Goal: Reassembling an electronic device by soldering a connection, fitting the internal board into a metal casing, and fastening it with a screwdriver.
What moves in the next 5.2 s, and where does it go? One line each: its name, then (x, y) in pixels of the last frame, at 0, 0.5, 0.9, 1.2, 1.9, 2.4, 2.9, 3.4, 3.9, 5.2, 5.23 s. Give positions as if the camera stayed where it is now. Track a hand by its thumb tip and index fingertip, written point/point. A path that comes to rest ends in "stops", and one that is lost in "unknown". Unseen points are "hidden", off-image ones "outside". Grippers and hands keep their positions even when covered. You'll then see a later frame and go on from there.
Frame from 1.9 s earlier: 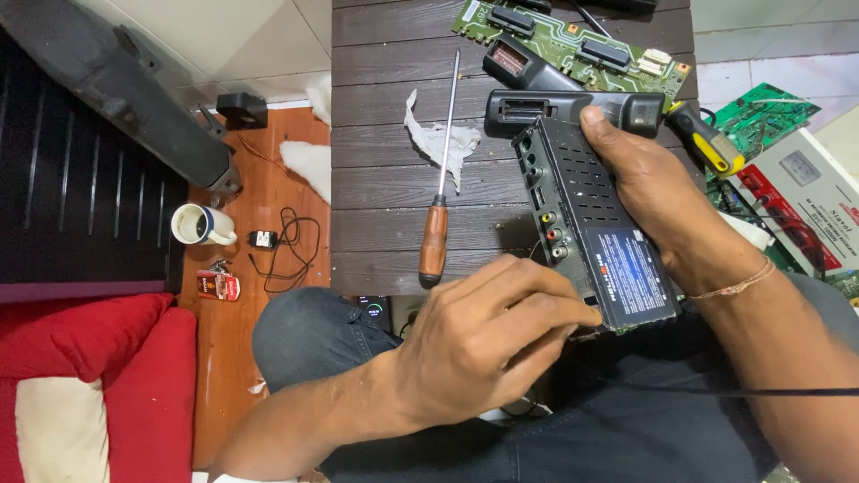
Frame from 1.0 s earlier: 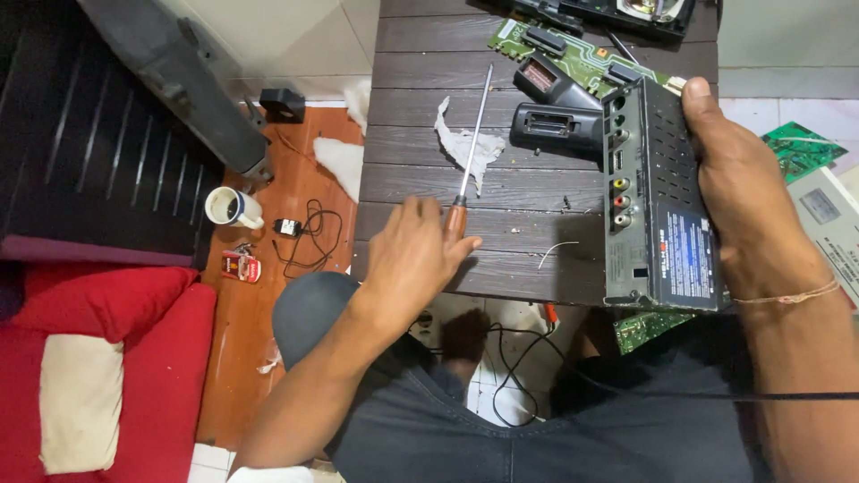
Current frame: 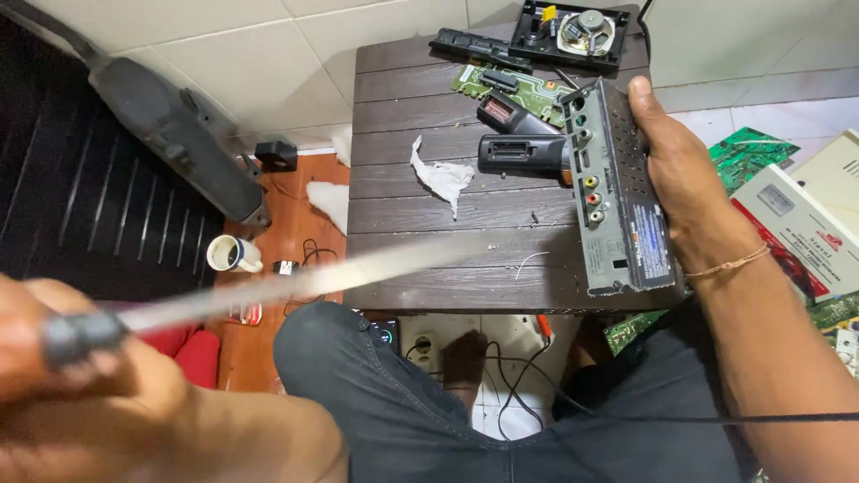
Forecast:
black metal set-top box: (619, 188) (613, 192) (620, 192) (618, 194) (613, 196) (607, 201) (609, 198) (614, 195) (612, 190) (604, 195) (604, 195)
long screwdriver with orange handle: (118, 325) (308, 276) (345, 248) (350, 245) (352, 240) (347, 258) (345, 245) (345, 200) (335, 242) (336, 251) (335, 251)
left hand: (34, 353)/(67, 322) (32, 242)/(62, 207) (92, 208)/(122, 181) (107, 201)/(138, 178) (174, 191)/(157, 177) (112, 193)/(143, 206) (151, 180)/(158, 194) (118, 148)/(112, 167) (128, 219)/(105, 235) (113, 250)/(57, 280) (124, 239)/(70, 268)
right hand: (640, 84)/(594, 107) (632, 85)/(595, 122) (635, 85)/(595, 120) (634, 85)/(593, 122) (632, 88)/(596, 127) (624, 91)/(591, 128) (625, 91)/(593, 131) (630, 93)/(596, 127) (639, 92)/(607, 135) (640, 97)/(610, 146) (640, 98)/(610, 145)

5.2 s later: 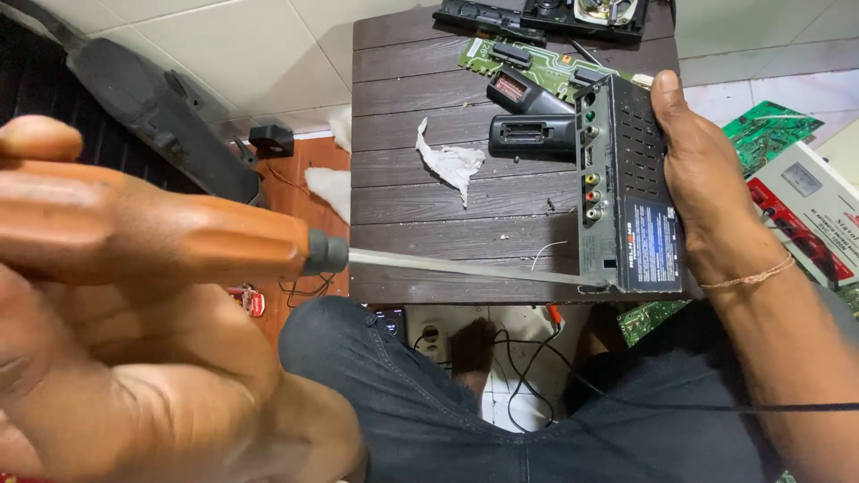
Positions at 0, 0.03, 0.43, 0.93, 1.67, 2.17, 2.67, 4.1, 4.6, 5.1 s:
black metal set-top box: (628, 185) (628, 186) (632, 189) (626, 200) (626, 198) (628, 198) (634, 193) (633, 191) (628, 198) (622, 205)
long screwdriver with orange handle: (344, 255) (342, 256) (333, 256) (342, 255) (337, 275) (323, 270) (310, 278) (293, 325) (295, 331) (297, 339)
left hand: (98, 256)/(36, 291) (109, 244)/(50, 278) (118, 214)/(51, 251) (121, 199)/(45, 235) (122, 192)/(49, 227) (102, 190)/(34, 223) (86, 186)/(23, 221) (109, 285)/(76, 317) (119, 291)/(130, 313) (153, 302)/(157, 298)
right hand: (672, 78)/(635, 132) (671, 79)/(635, 131) (670, 80)/(630, 126) (670, 79)/(632, 133) (666, 82)/(626, 125) (675, 77)/(630, 132) (681, 77)/(634, 118) (678, 76)/(625, 112) (673, 78)/(618, 118) (665, 82)/(615, 123)

